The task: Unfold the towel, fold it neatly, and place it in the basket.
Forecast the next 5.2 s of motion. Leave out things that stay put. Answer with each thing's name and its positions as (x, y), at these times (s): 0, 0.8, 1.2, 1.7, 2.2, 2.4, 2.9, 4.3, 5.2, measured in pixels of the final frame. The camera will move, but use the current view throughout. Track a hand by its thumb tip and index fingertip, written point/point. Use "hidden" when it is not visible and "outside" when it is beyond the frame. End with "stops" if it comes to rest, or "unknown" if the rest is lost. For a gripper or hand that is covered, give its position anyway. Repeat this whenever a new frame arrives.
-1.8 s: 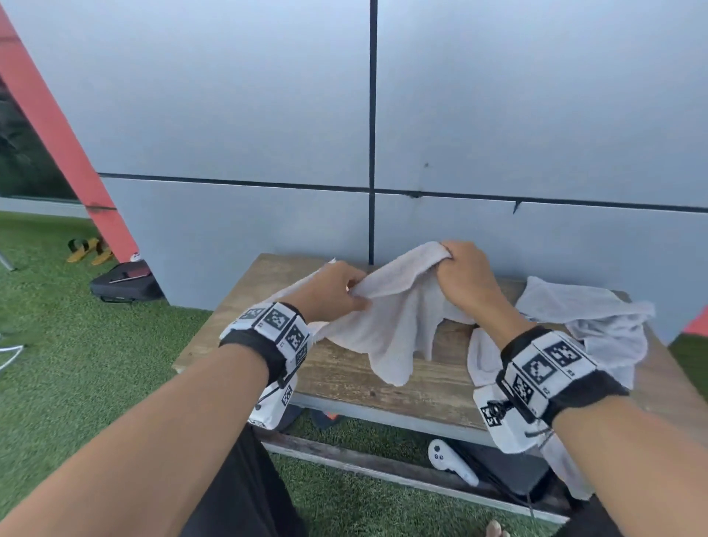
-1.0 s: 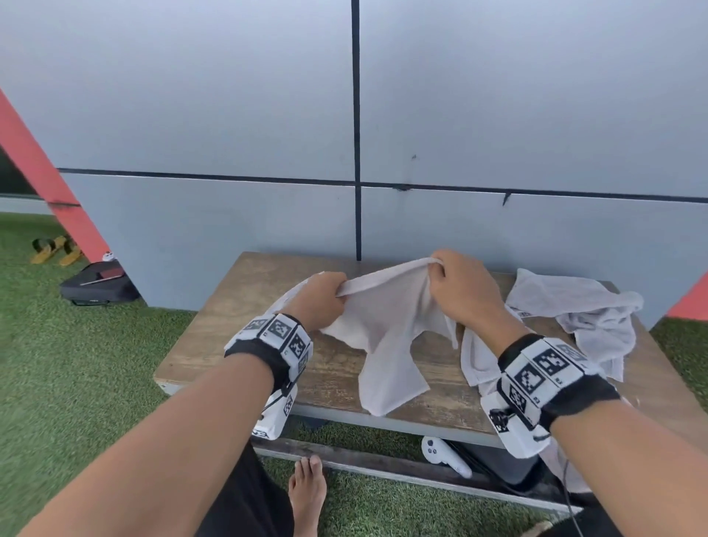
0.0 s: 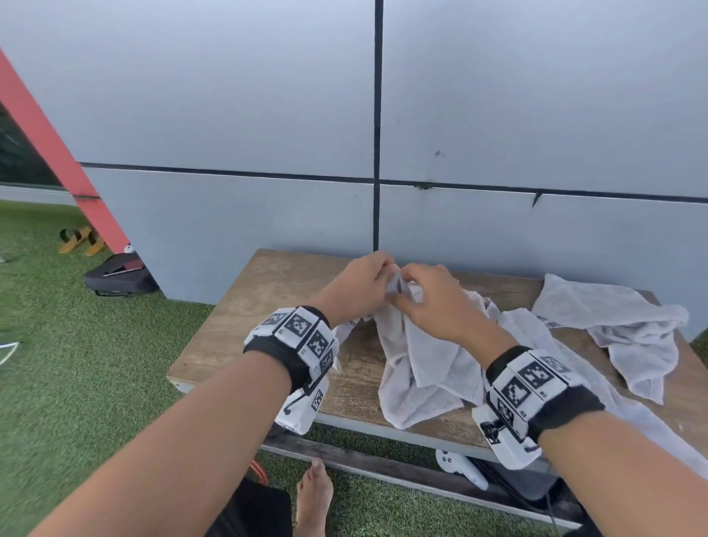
light grey towel with checkered stripe: (420, 360) (410, 353) (414, 359) (418, 366) (417, 324) (413, 344) (409, 380) (334, 199) (332, 271)
left hand: (391, 267)/(386, 279) (369, 283)/(354, 296) (375, 283)/(371, 299) (384, 286)/(377, 302) (340, 293)/(315, 298) (351, 305)/(330, 318) (389, 379)/(389, 378) (277, 162)/(279, 164) (247, 269)/(241, 276)
right hand: (389, 293)/(402, 293) (397, 270)/(398, 276) (379, 275)/(380, 266) (384, 298)/(391, 292) (503, 254)/(496, 268) (483, 305)/(490, 324) (434, 366)/(431, 374) (385, 154)/(384, 164) (420, 263)/(424, 276)

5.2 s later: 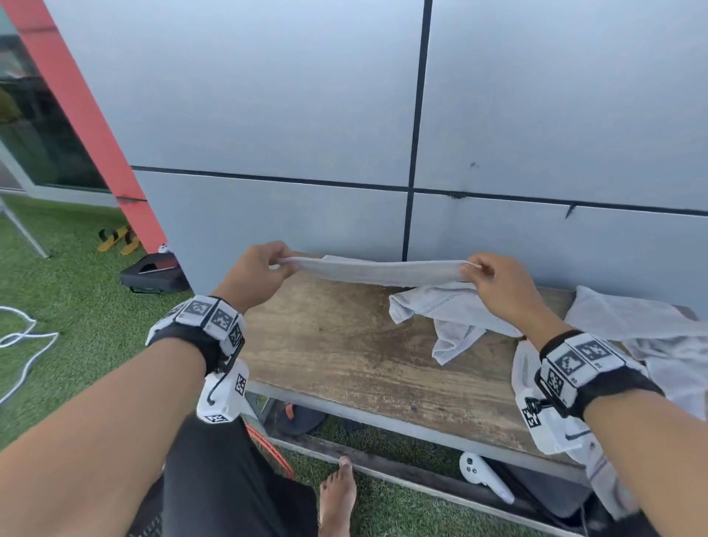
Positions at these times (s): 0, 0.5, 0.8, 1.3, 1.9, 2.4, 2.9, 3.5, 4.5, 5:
light grey towel with checkered stripe: (376, 270) (388, 337) (391, 364) (384, 327) (380, 335) (379, 336) (381, 328) (379, 319) (368, 304) (340, 226)
left hand: (296, 265)/(290, 271) (297, 317)/(296, 325) (301, 326)/(295, 333) (310, 271)/(305, 274) (322, 282)/(319, 284) (325, 286)/(324, 287) (324, 288)/(319, 283) (317, 288)/(312, 290) (276, 251)/(276, 250) (231, 188)/(236, 183)
right hand: (461, 265)/(465, 278) (481, 318)/(476, 330) (476, 323)/(474, 337) (446, 256)/(455, 266) (421, 278)/(423, 282) (412, 283)/(416, 283) (415, 276)/(417, 275) (438, 268)/(438, 272) (452, 236)/(457, 236) (439, 171)/(441, 167)

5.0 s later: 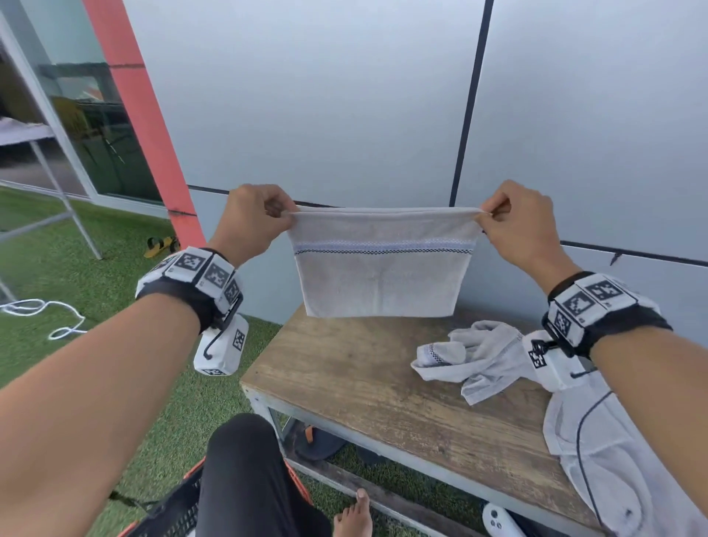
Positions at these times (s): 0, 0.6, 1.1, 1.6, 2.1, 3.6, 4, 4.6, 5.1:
light grey towel with checkered stripe: (383, 261) (371, 390) (363, 378) (358, 380) (363, 374) (439, 421) stops
left hand: (286, 220)/(291, 215) (292, 398)/(295, 391) (284, 363)/(288, 366) (290, 363)/(293, 363) (293, 359)/(292, 355) (364, 418)/(343, 421) (359, 418)/(343, 421) (438, 411)/(434, 379) (407, 395)/(402, 367)
right hand: (483, 217)/(486, 213) (457, 376)/(452, 370) (423, 330)/(416, 330) (413, 336)/(409, 342) (416, 333)/(413, 332) (521, 463)/(544, 486) (525, 476)/(557, 488) (450, 422)/(454, 390) (475, 418)/(482, 389)

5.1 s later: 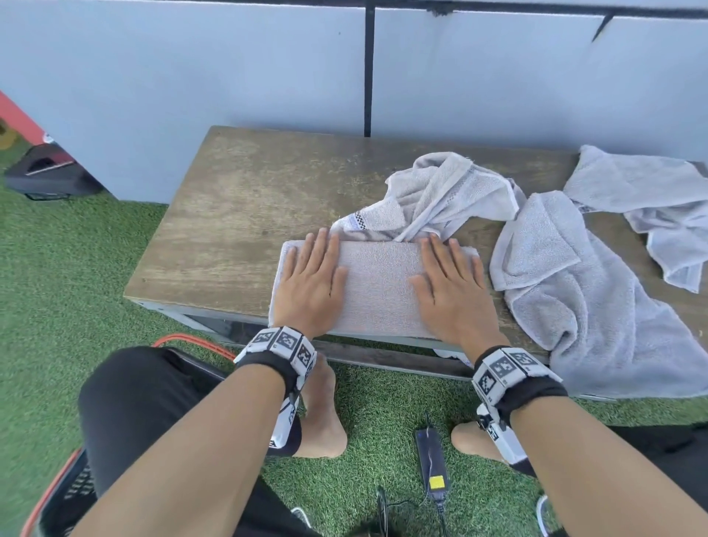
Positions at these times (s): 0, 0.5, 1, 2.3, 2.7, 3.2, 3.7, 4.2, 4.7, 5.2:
light grey towel with checkered stripe: (379, 288) (367, 287) (380, 291) (447, 290) (434, 292) (429, 291) (428, 292) (426, 302) (422, 313) (28, 313)
left hand: (341, 267)/(331, 233) (307, 263)/(281, 239) (309, 280)/(292, 294) (453, 340)/(448, 278) (430, 294)/(425, 256) (413, 289)/(410, 253) (397, 293)/(394, 258) (396, 305)/(379, 277) (407, 299)/(402, 283) outside
right hand: (421, 275)/(428, 240) (430, 274)/(439, 242) (366, 304)/(370, 263) (476, 288)/(487, 250) (438, 290)/(445, 253) (444, 290)/(453, 254) (453, 297)/(469, 261) (458, 314)/(464, 273) (431, 312)/(465, 274) (94, 299)/(127, 266)

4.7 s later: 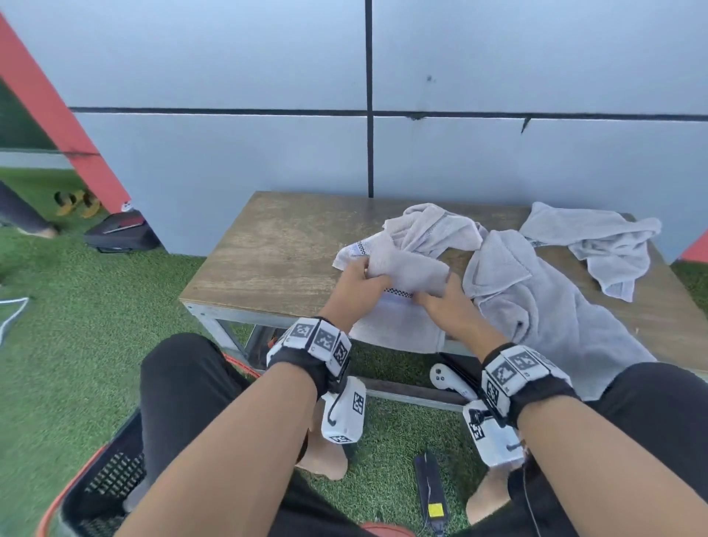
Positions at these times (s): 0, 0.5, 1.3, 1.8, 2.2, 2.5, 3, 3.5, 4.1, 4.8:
light grey towel with checkered stripe: (402, 299) (173, 236) (176, 401) (198, 422) (205, 426) (199, 423) hidden hidden hidden hidden
light grey towel with checkered stripe: (426, 230) (426, 230) (426, 230) (426, 230) (426, 230) (426, 230) (426, 230) (426, 230) (420, 227) (396, 217)
left hand: (388, 281)/(386, 274) (114, 204)/(133, 230) (154, 411)/(139, 418) (186, 431)/(193, 425) (188, 439)/(190, 430) (185, 430)/(188, 426) (161, 357)/(167, 362) (259, 241)/(259, 251) (366, 256)/(358, 235) (334, 185)/(335, 199)
right hand: (408, 296)/(436, 276) (205, 233)/(216, 230) (187, 383)/(192, 370) (213, 396)/(195, 398) (234, 411)/(221, 412) (217, 407)/(206, 412) (194, 330)/(182, 336) (317, 273)/(309, 272) (399, 267)/(393, 254) (441, 216)/(438, 219)

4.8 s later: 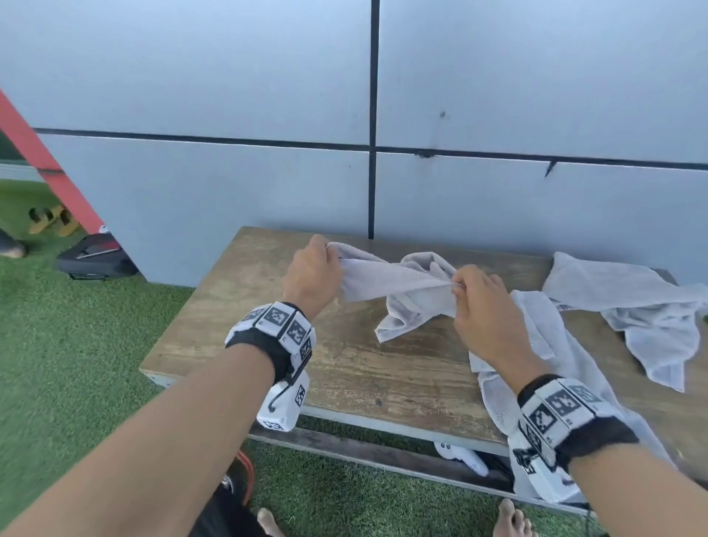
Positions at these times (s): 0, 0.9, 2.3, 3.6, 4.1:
light grey towel with checkered stripe: (404, 288) (406, 354) (393, 338) (376, 287) (386, 330)
left hand: (329, 244)/(331, 260) (410, 350)/(392, 247) (412, 286)/(426, 259) (307, 211)/(319, 206) (304, 283)/(300, 296)
right hand: (459, 288)/(455, 291) (416, 278)/(420, 287) (429, 273)/(416, 244) (434, 278)/(441, 274) (488, 317)/(473, 318)

